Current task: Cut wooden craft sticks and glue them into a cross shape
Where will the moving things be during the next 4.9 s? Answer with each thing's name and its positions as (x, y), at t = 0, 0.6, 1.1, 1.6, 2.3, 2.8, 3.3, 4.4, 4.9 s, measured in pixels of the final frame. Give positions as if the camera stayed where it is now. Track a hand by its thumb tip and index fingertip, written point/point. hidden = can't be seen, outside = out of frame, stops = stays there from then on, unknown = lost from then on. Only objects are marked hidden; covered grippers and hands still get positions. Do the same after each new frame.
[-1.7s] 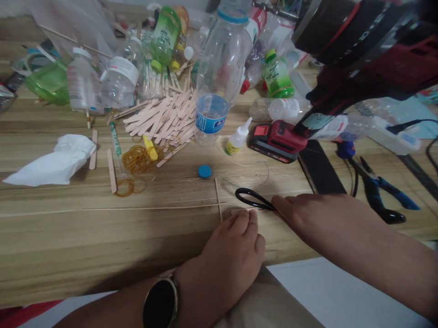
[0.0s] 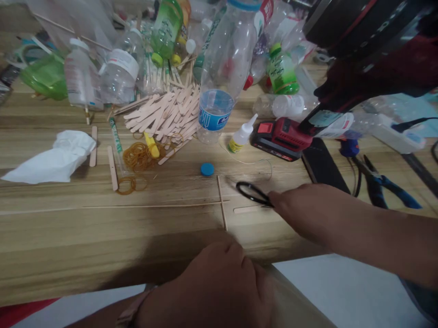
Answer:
black loop-handled scissors: (270, 202) (274, 199) (295, 206) (280, 235) (276, 238) (279, 234) (272, 216) (271, 240) (266, 236)
flat wooden craft stick: (252, 209) (252, 209) (252, 209) (252, 204) (247, 203) (245, 203) (237, 204) (240, 205) (232, 206)
left hand: (245, 290)/(244, 288) (243, 284)/(244, 287) (252, 222)/(249, 205) (245, 222)/(248, 241) (241, 218)/(243, 240) (246, 219)/(246, 247) (242, 215)/(248, 228) (236, 220)/(242, 238) (216, 231)/(230, 224)
right hand: (292, 206)/(280, 211) (282, 204)/(286, 215) (292, 210)/(297, 221) (301, 236)/(272, 215) (304, 246)/(269, 218) (293, 229)/(266, 223) (270, 220)/(263, 228) (303, 239)/(263, 219) (274, 227)/(250, 220)

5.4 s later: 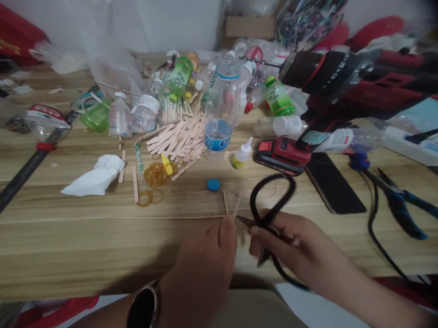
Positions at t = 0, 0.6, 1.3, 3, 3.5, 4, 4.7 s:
black loop-handled scissors: (264, 226) (262, 238) (260, 236) (259, 225) (260, 221) (276, 233) (272, 245)
left hand: (216, 241)/(231, 224) (215, 242)/(229, 223) (212, 239)/(228, 221) (214, 239)/(228, 220) (226, 229)/(236, 218) (230, 212)/(226, 242) (237, 221)/(228, 251)
right hand: (251, 226)/(258, 259) (260, 225)/(246, 232) (258, 224)/(246, 230) (245, 223)/(243, 245) (241, 218)/(245, 237) (254, 226)/(241, 227) (267, 233)/(249, 233)

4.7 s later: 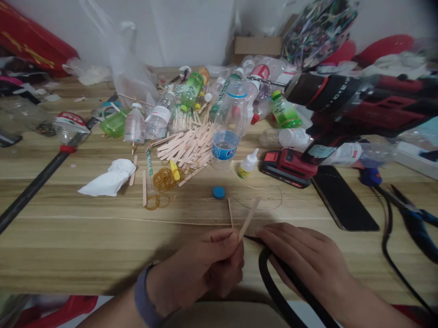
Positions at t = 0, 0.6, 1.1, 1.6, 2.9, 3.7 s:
black loop-handled scissors: (276, 257) (270, 245) (269, 245) (280, 261) (280, 263) (277, 260)
right hand: (271, 244)/(254, 243) (250, 243)/(255, 273) (253, 242)/(259, 273) (265, 246)/(253, 249) (266, 249)/(253, 250) (272, 248)/(255, 249)

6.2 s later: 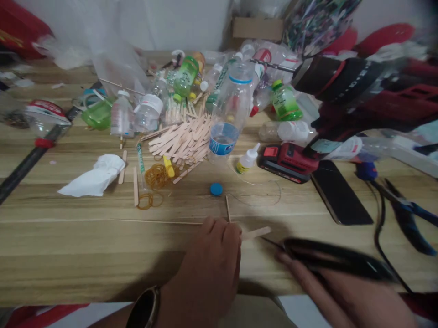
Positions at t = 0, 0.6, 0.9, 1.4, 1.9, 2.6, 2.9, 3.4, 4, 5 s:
black loop-handled scissors: (301, 255) (295, 242) (289, 242) (285, 241) (275, 235) (278, 233) (284, 233) (278, 235) (278, 248) (294, 300)
flat wooden craft stick: (246, 236) (267, 240) (265, 238) (263, 237) (261, 237) (264, 234) (264, 234) (264, 234) (264, 234) (272, 261)
left hand: (231, 242)/(242, 249) (258, 254)/(259, 252) (261, 273)/(260, 267) (262, 271)/(260, 268) (265, 280)/(261, 276) (263, 271)/(258, 256) (264, 271)/(259, 257) (244, 310)/(253, 300) (238, 294)/(244, 287) (252, 253)/(257, 291)
right hand: (295, 256)/(275, 255) (294, 245)/(291, 246) (291, 243)/(289, 248) (308, 248)/(290, 251) (310, 238)/(288, 244) (302, 245)/(287, 248) (292, 244)/(296, 265) (282, 241)/(282, 260) (294, 244)/(287, 261) (306, 285)/(269, 270)

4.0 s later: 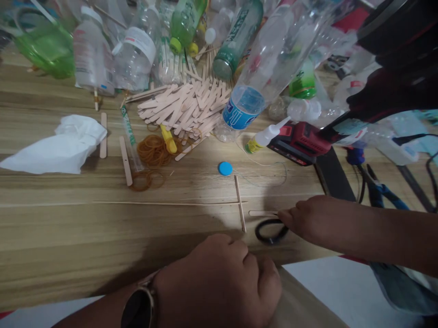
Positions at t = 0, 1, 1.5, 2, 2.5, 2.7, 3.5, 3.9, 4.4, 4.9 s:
black loop-handled scissors: (282, 225) (318, 276) (316, 251) (323, 247) (323, 239) (316, 247) (329, 247) (313, 238) (310, 238) (308, 236)
flat wooden craft stick: (268, 213) (278, 237) (281, 231) (285, 226) (285, 222) (275, 216) (254, 202) (255, 204) (259, 208) (258, 206)
left hand: (255, 272)/(261, 265) (279, 236)/(283, 271) (328, 263)/(286, 284) (332, 261)/(292, 289) (313, 244)/(289, 279) (303, 232)/(285, 267) (266, 223)/(266, 236) (264, 226)/(265, 235) (275, 244)/(275, 228) (273, 247)/(272, 224)
right hand: (298, 221)/(291, 236) (329, 261)/(291, 250) (300, 258)/(295, 280) (308, 257)/(298, 276) (307, 251)/(295, 267) (311, 230)/(285, 222) (307, 248)/(284, 242) (292, 240)/(277, 233) (294, 240)/(284, 254) (288, 233)/(293, 274)

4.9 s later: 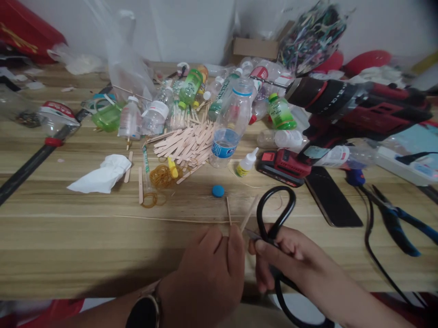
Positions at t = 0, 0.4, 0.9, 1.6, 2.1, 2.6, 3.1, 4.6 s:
black loop-handled scissors: (270, 243) (272, 243) (273, 241) (269, 236) (275, 242) (272, 251) (268, 259) (268, 242)
flat wooden craft stick: (244, 224) (246, 223) (245, 221) (246, 218) (251, 220) (232, 209) (238, 217) (243, 224)
left hand: (232, 246)/(241, 232) (233, 245)/(242, 232) (234, 244)/(242, 229) (238, 240)/(241, 222) (243, 252)/(245, 226) (226, 218)/(228, 237) (232, 227)/(235, 243) (230, 244)/(238, 230)
right hand: (251, 239)/(261, 281) (257, 238)/(261, 272) (261, 239)/(254, 254) (252, 232)/(258, 275) (253, 239)/(263, 290) unknown

